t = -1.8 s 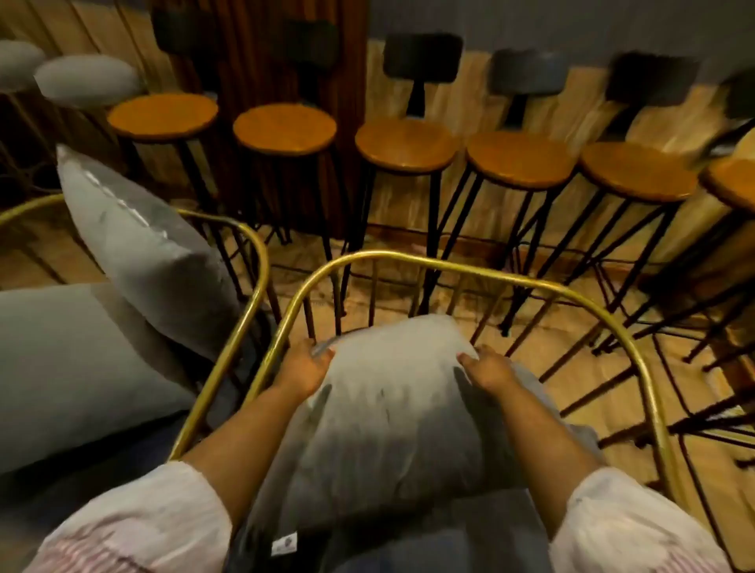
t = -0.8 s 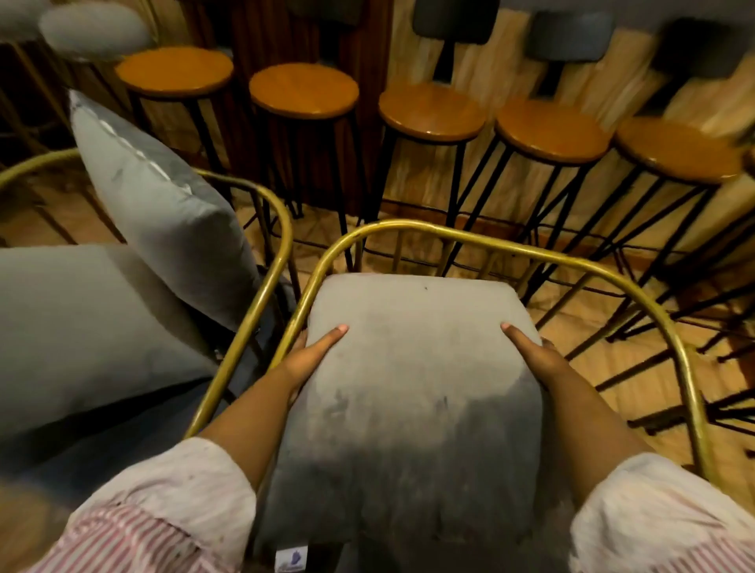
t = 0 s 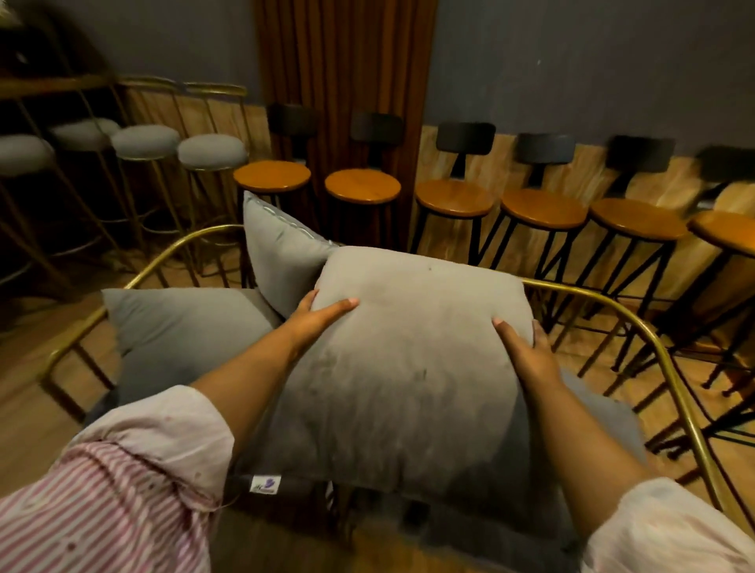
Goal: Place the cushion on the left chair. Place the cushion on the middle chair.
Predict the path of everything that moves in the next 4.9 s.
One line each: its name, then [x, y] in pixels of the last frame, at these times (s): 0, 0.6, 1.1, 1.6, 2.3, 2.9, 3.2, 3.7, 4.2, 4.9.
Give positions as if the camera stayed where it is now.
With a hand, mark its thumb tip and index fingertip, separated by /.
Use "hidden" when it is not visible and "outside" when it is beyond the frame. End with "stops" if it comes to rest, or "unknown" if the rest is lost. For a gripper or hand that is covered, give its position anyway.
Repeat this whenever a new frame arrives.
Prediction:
light grey cushion with a small stain: [407, 372] [241, 323] [193, 313] [203, 345] [206, 347] [271, 362] stops
blue-grey cushion: [590, 431] [590, 431] [590, 431] [590, 431] [590, 431] [590, 431] [590, 431] [590, 431] [576, 443] [571, 423]
left hand: [355, 296]/[318, 287] [119, 252]/[93, 259] [96, 239]/[71, 242] [130, 296]/[88, 281] [135, 290]/[104, 277] [250, 297]/[257, 283] [390, 348]/[388, 333] [498, 395]/[484, 381] [504, 424]/[470, 398] [481, 399]/[443, 382]
right hand: [497, 314]/[533, 315] [278, 241]/[317, 232] [208, 246]/[247, 239] [196, 281]/[237, 268] [208, 280]/[244, 271] [285, 288]/[306, 272] [423, 354]/[444, 338] [580, 423]/[603, 422] [615, 454]/[643, 459] [596, 420]/[611, 419]

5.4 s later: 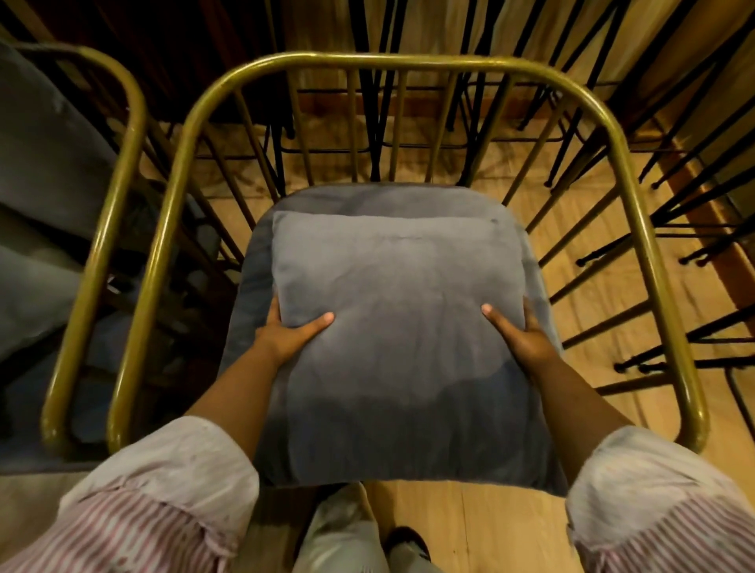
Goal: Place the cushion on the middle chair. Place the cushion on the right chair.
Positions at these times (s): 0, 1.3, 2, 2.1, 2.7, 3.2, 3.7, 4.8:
light grey cushion with a small stain: [26, 289] [26, 289] [26, 289] [26, 289] outside outside outside [401, 146]
blue-grey cushion: [403, 343] [391, 313] stops
left hand: [335, 311]/[280, 291] outside outside outside outside outside outside outside
right hand: [484, 301]/[512, 282] outside outside outside outside outside outside outside

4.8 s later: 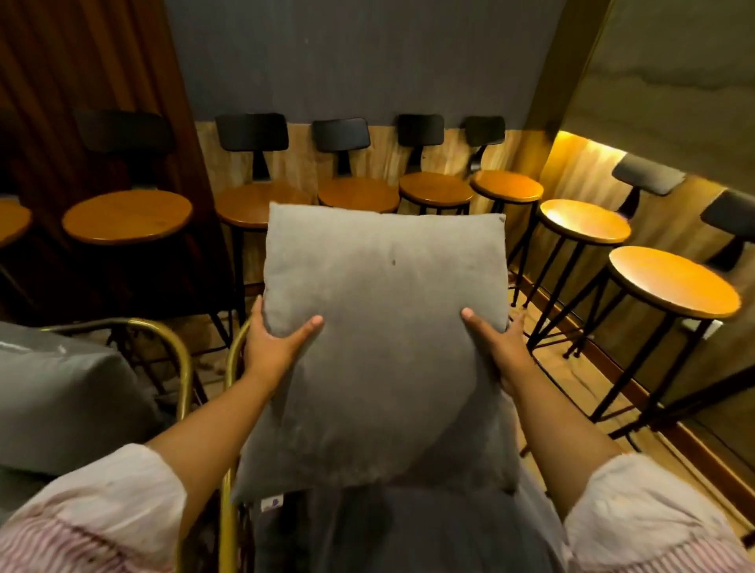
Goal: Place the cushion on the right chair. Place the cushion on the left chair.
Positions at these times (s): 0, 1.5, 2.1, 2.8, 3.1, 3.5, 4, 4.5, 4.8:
light grey cushion with a small stain: [383, 348] [373, 307] [366, 316] stops
grey cushion with a zipper: [65, 402] [65, 402] [65, 402] [65, 402] [65, 402] [65, 402] [18, 392] [75, 381] [90, 376]
left hand: [323, 318]/[263, 295] [343, 321]/[288, 290] [353, 334]/[317, 311] [99, 507]/[54, 491] outside outside outside outside outside
right hand: [462, 311]/[514, 303] [418, 305]/[446, 283] [427, 320]/[442, 299] [216, 430]/[221, 368] outside/[55, 392] outside/[70, 356] [19, 387]/[131, 333] [64, 386]/[154, 352] [67, 425]/[158, 382]

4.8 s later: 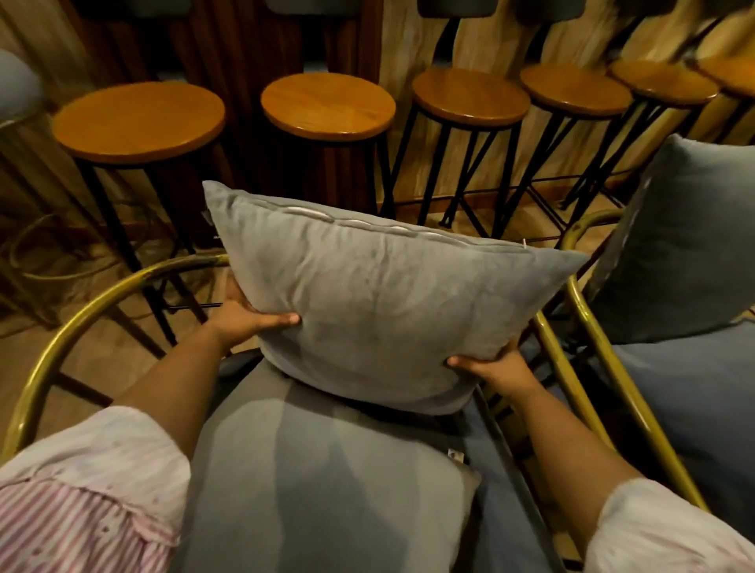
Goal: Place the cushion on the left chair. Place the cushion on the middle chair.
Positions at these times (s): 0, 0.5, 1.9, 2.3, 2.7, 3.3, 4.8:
grey cushion with a zipper: [383, 301] [393, 229] outside outside outside outside outside
plain grey cushion: [324, 484] [324, 484] [324, 484] [324, 484] [324, 484] [324, 484] [296, 557]
left hand: [296, 316]/[245, 264] [287, 187]/[174, 124] outside outside outside outside outside
right hand: [445, 363]/[495, 315] [524, 238]/[580, 206] outside outside outside outside [339, 440]/[360, 411]

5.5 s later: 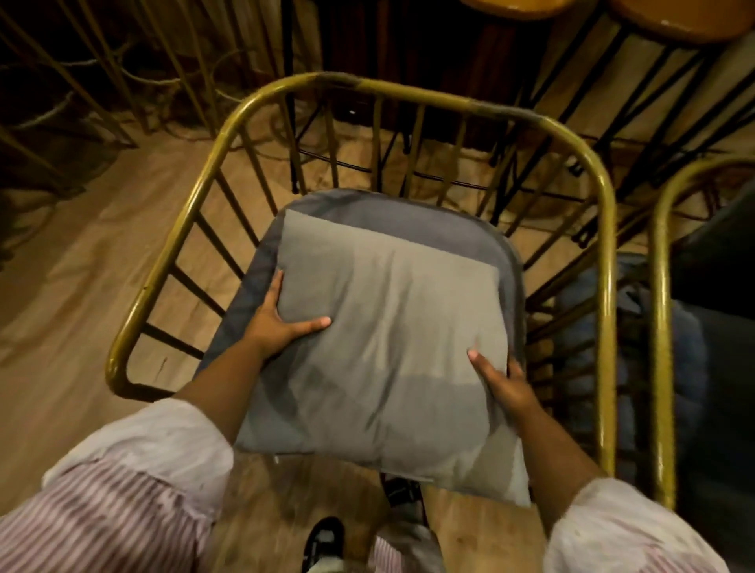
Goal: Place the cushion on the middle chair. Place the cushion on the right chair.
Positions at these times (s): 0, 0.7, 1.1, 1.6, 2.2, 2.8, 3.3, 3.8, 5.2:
grey cushion with a zipper: outside outside outside outside outside outside outside outside [450, 42]
plain grey cushion: [383, 348] [378, 358] [379, 358] [390, 297] stops
left hand: [331, 321]/[279, 270] [316, 338]/[280, 295] [316, 336]/[277, 296] [525, 368]/[502, 338] outside outside outside outside outside
right hand: [466, 352]/[486, 349] [442, 350]/[492, 334] [442, 355]/[490, 340] [648, 407]/[651, 382] outside outside outside outside [579, 25]/[615, 43]

